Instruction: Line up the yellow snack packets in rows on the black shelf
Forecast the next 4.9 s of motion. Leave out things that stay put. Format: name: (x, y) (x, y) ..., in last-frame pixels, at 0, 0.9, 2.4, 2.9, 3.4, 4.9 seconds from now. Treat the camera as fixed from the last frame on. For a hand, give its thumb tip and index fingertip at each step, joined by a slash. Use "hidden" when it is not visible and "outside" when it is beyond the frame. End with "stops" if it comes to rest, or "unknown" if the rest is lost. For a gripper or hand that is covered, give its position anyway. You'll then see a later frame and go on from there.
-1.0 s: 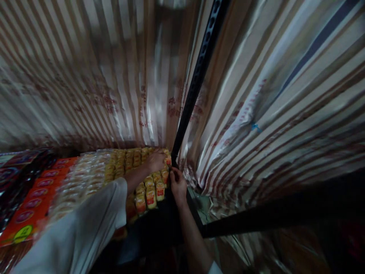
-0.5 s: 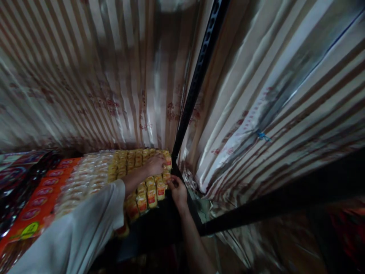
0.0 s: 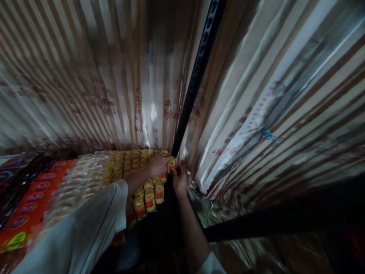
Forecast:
left hand: (167, 163)/(174, 159) (167, 168)/(171, 168) unknown

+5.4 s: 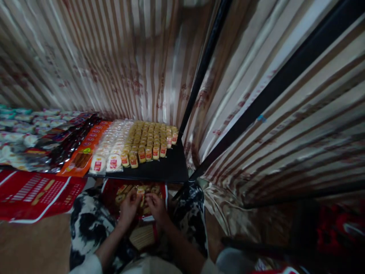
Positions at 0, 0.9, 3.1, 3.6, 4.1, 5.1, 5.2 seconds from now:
yellow snack packet with red label: (140, 194) (177, 149) (175, 138) stops
yellow snack packet with red label: hidden hidden hidden hidden (144, 198) (164, 165) (166, 162)
left hand: (140, 194)/(138, 195) (175, 158)/(176, 153) (140, 208)/(141, 208) (138, 200)/(140, 198) unknown
right hand: (147, 197)/(145, 197) (178, 154)/(178, 149) unknown

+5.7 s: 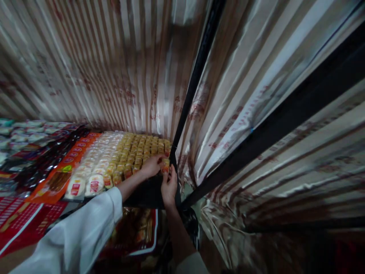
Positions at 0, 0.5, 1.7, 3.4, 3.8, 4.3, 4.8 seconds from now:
yellow snack packet with red label: (165, 165) (171, 154) (167, 156) stops
yellow snack packet with red label: hidden hidden hidden hidden (128, 223) (130, 222) (135, 215)
left hand: (164, 163)/(166, 158) (171, 151)/(173, 147) (164, 170)/(168, 167) (124, 232)/(130, 227) (120, 223)/(125, 219) (124, 219)/(124, 216) (128, 212)/(128, 209)
right hand: (167, 173)/(171, 165) (170, 169)/(173, 160) (166, 168)/(166, 159) unknown

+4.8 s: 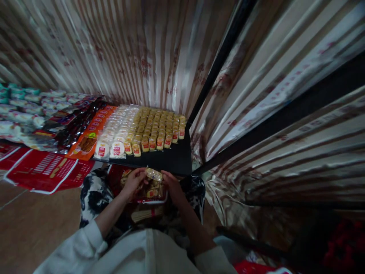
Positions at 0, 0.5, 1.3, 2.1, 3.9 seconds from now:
yellow snack packet with red label: (154, 175) (159, 172) (165, 165) (179, 141) (181, 143)
left hand: (149, 172)/(147, 171) (153, 173)/(153, 163) (165, 171)/(166, 164) (179, 141)/(178, 135) (182, 150)/(183, 148)
right hand: (163, 175)/(160, 171) (164, 179)/(162, 172) (170, 161)/(173, 155) (181, 150)/(183, 145) (178, 148)/(177, 142)

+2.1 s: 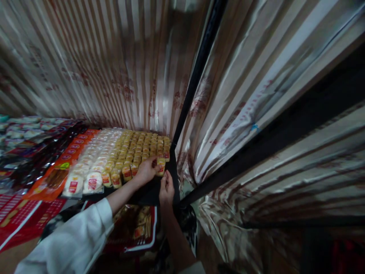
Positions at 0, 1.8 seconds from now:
left hand: (161, 167)/(161, 160) (165, 177)/(167, 174)

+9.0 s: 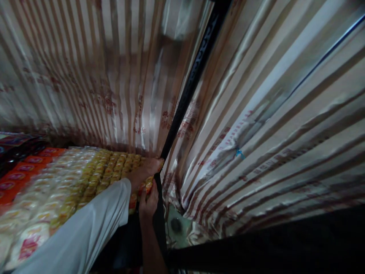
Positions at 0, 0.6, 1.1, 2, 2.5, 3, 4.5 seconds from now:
yellow snack packet with red label: (148, 185) (149, 187) (149, 188) (148, 188) (150, 188) (151, 181) (156, 186)
left hand: (159, 167)/(162, 165) (157, 167)/(160, 166) (157, 166)/(159, 166) (157, 163)/(159, 163) (156, 165)/(160, 163) outside unknown

